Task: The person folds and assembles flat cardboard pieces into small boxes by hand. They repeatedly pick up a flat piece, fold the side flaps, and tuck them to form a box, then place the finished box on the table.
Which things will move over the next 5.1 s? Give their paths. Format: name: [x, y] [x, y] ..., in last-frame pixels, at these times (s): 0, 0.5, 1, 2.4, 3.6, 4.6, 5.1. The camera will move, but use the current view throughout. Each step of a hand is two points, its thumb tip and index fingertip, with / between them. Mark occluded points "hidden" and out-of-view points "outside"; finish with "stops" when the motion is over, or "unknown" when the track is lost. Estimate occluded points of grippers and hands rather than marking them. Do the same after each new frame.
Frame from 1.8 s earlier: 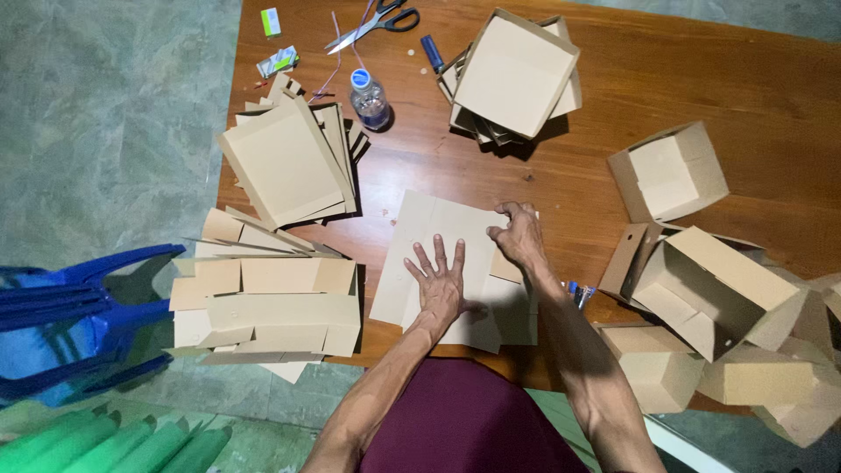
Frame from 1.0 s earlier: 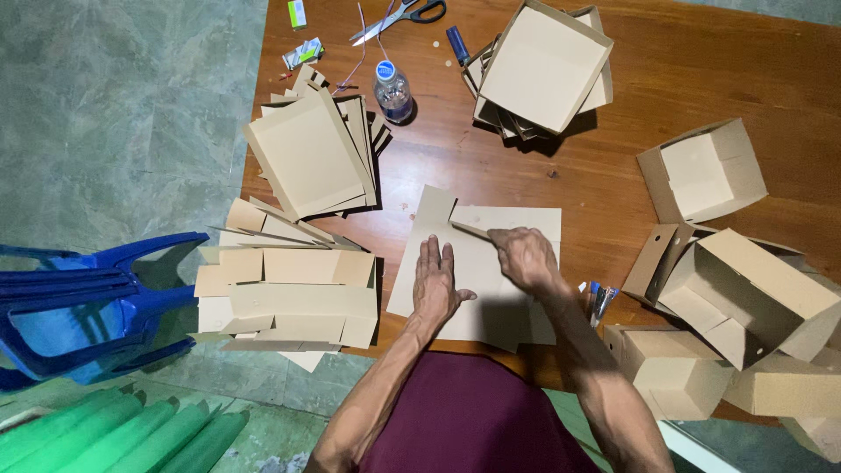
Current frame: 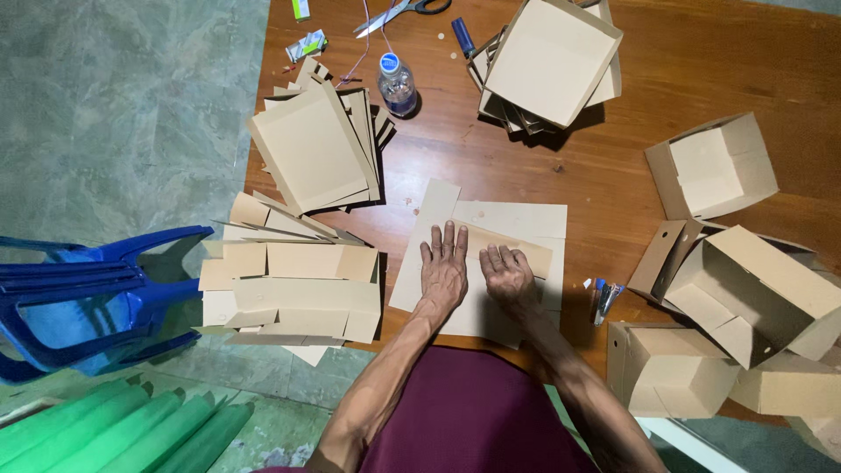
tan cardboard box blank with creased flaps: [473, 269] [471, 269] [467, 269] [473, 275] [495, 268] [500, 274] [498, 274]
left hand: [460, 262]/[461, 228] [468, 258]/[471, 226] [490, 269]/[514, 241] [437, 267]/[405, 234] [468, 291]/[449, 246] [469, 294]/[443, 266] [464, 284]/[447, 229]
right hand: [491, 268]/[488, 252] [485, 281]/[486, 255] [493, 286]/[488, 268] [497, 267]/[491, 240] [451, 204]/[452, 191] [461, 261]/[451, 246] [457, 267]/[455, 254]

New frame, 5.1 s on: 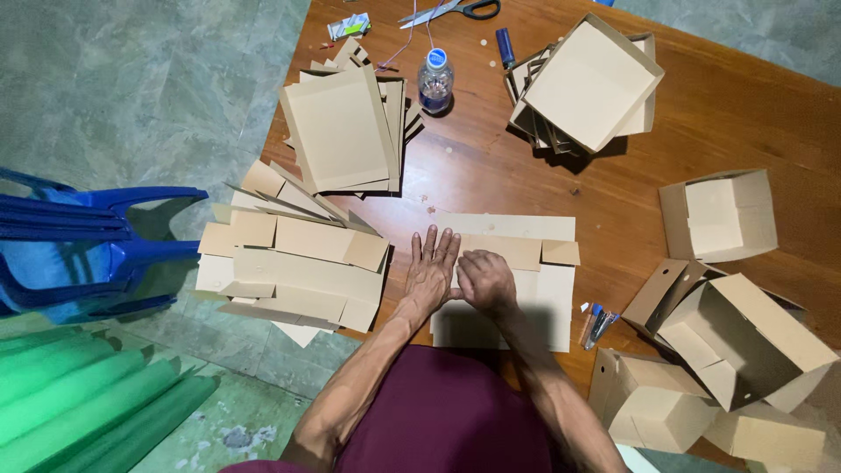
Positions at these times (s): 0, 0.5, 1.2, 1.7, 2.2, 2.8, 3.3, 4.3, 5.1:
tan cardboard box blank with creased flaps: [499, 288] [501, 285] [502, 282] [501, 284] [499, 284] [498, 289] [498, 288] [491, 303] [503, 272]
left hand: [462, 293]/[456, 234] [468, 295]/[463, 231] [455, 301]/[459, 231] [454, 263]/[456, 230] [448, 262]/[458, 233] [454, 264]/[465, 231] [443, 262]/[434, 229] [493, 268]/[500, 248] [435, 250]/[439, 235]
right hand: [461, 273]/[461, 259] [487, 257]/[486, 245] [468, 260]/[483, 242] [464, 262]/[485, 242] [465, 259]/[482, 243] [459, 262]/[484, 250] [459, 259]/[483, 248] [562, 341]/[571, 335] [542, 311]/[535, 312]

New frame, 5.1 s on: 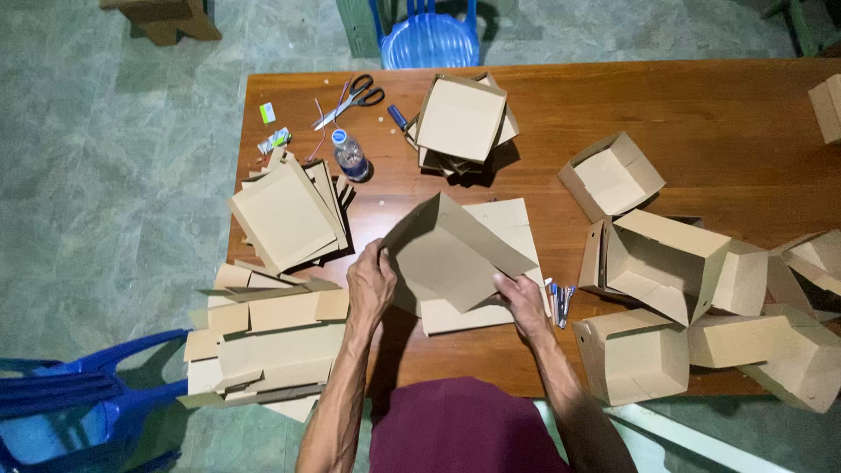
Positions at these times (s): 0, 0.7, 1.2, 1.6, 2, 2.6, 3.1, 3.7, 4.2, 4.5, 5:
tan cardboard box blank with creased flaps: [449, 256] [455, 262] [466, 274] [475, 282] [473, 280] [475, 282] [473, 286] stops
left hand: [383, 251]/[384, 240] [396, 287]/[391, 283] [469, 318]/[464, 329] [466, 317]/[456, 263] [472, 313]/[450, 256] [473, 313]/[434, 254] [452, 281]/[463, 249] [462, 312]/[469, 249] [464, 317]/[465, 252] [465, 315]/[466, 248] [484, 320]/[485, 260]
right hand: [496, 280]/[498, 287] [494, 234]/[504, 223] [474, 227]/[468, 219] [484, 231]/[475, 221] [489, 253]/[475, 242] [472, 283]/[468, 260] [462, 292]/[466, 269] [474, 285]/[476, 254] [486, 290]/[498, 266] [492, 292]/[506, 270] [494, 290]/[509, 272]

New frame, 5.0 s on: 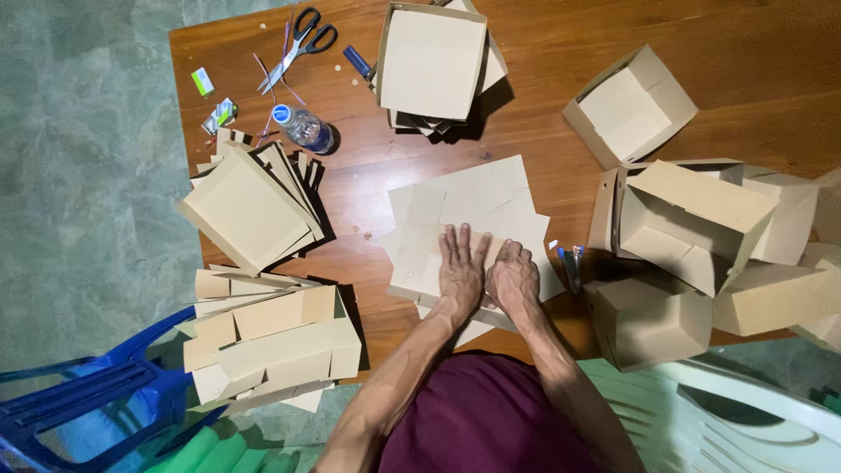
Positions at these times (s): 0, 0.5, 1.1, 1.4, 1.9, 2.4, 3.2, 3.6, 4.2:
tan cardboard box blank with creased flaps: [467, 268] [464, 270] [451, 271] [449, 270] [449, 274] [450, 275] [451, 273] stops
left hand: [488, 301]/[483, 234] [473, 299]/[433, 228] [488, 295]/[476, 237] [488, 306]/[477, 235] [487, 307]/[477, 235] [489, 306]/[477, 235] [487, 306]/[487, 233] [486, 283]/[496, 234] [490, 266]/[514, 232]
right hand: [496, 267]/[513, 243] [504, 265]/[507, 242] [513, 228]/[511, 194] [508, 226]/[506, 198] [507, 262]/[502, 256] [505, 271]/[499, 258] [503, 278]/[496, 258] [501, 279]/[495, 259] [504, 282]/[500, 268]

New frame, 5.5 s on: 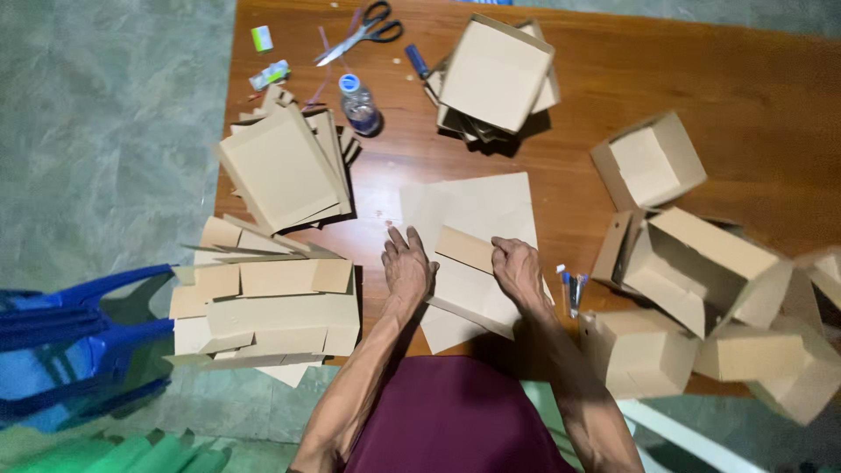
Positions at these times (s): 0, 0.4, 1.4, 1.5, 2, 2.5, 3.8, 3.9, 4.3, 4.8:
left hand: [435, 266]/[407, 230] [433, 273]/[407, 241] [439, 278]/[416, 239] [440, 279]/[417, 239] [440, 278]/[410, 238] [442, 283]/[430, 235] [455, 291]/[428, 236] [455, 293]/[428, 237] [443, 292]/[430, 236] [431, 269]/[423, 231]
right hand: [499, 247]/[495, 237] [457, 208]/[461, 198] [446, 212]/[442, 208] [446, 221]/[444, 215] [442, 263]/[433, 250] [442, 271]/[436, 250] [459, 251]/[454, 247] [458, 252]/[452, 247] [446, 258]/[445, 236] [446, 263]/[443, 239]

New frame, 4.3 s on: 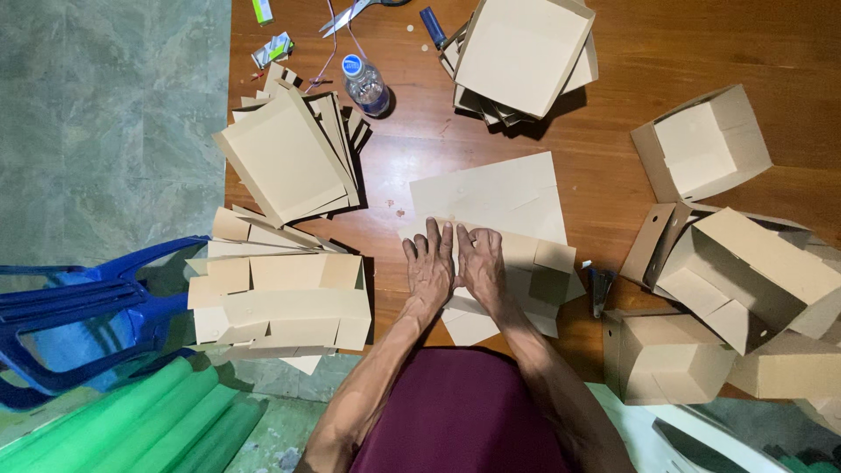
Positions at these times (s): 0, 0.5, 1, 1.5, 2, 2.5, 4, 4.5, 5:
tan cardboard box blank with creased flaps: [495, 276] [497, 278] [493, 278] [491, 281] [489, 276] [501, 291] [292, 323] [297, 331] [297, 331]
flat tan cardboard sheet: [493, 198] [493, 198] [493, 198] [493, 198] [493, 198] [493, 198] [493, 198] [483, 261] [485, 269]
left hand: [459, 282]/[445, 225] [447, 259]/[437, 219] [455, 279]/[454, 224] [468, 289]/[458, 222] [467, 288]/[420, 232] [452, 324]/[434, 290] [317, 367]/[273, 357] [439, 315]/[415, 290] [452, 306]/[417, 290]
right hand: [462, 250]/[461, 226] [462, 255]/[459, 229] [463, 257]/[460, 231] [471, 247]/[469, 236] [479, 282]/[487, 252] [534, 257]/[526, 243] [332, 299]/[309, 288] [540, 284]/[541, 264] [540, 281]/[567, 258]

